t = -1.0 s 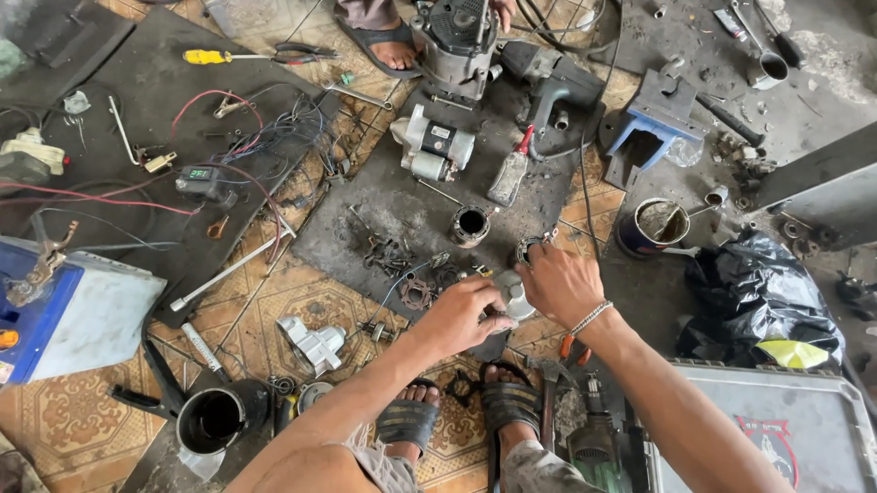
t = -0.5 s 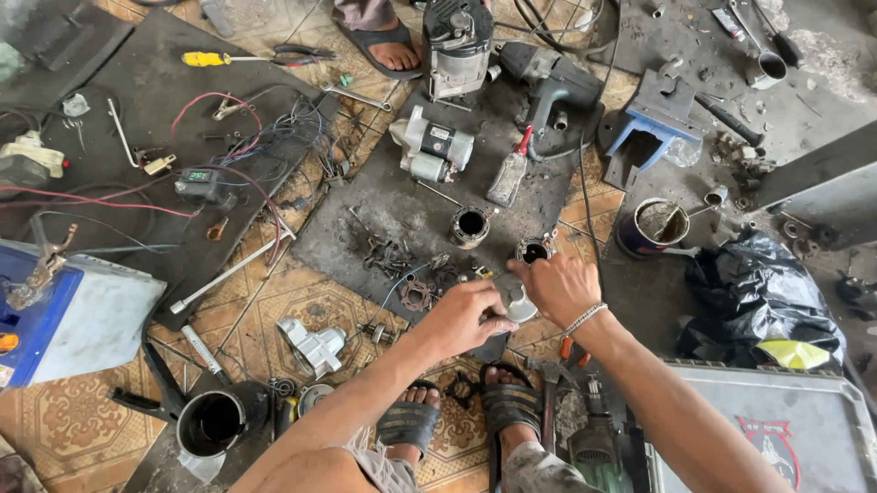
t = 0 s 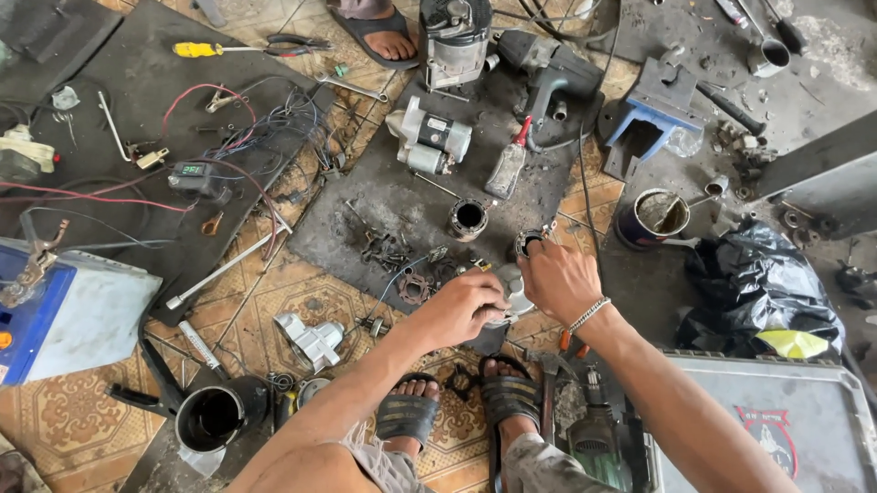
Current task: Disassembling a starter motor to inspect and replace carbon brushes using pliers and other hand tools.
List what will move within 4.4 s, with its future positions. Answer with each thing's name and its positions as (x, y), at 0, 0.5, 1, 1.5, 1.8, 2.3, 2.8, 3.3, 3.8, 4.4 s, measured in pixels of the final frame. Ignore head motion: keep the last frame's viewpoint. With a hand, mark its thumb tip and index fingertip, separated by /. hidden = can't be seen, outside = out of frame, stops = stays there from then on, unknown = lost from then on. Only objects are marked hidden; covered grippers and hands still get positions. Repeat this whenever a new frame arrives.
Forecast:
left hand: (505, 314)/(500, 315) (503, 318)/(516, 308) (504, 316)/(514, 298) (504, 315)/(516, 310) (510, 323)/(512, 309) (505, 320)/(515, 312) (505, 315)/(505, 309) (502, 316)/(501, 313) (502, 321)/(505, 313) (504, 324)/(492, 313)
right hand: (521, 260)/(539, 266) (521, 255)/(543, 275) (516, 260)/(535, 261) (523, 259)/(540, 271) (524, 261)/(540, 268) (516, 260)/(540, 277) (523, 260)/(536, 263) (522, 258)/(542, 276) (518, 263)/(537, 269) (516, 256)/(548, 281)

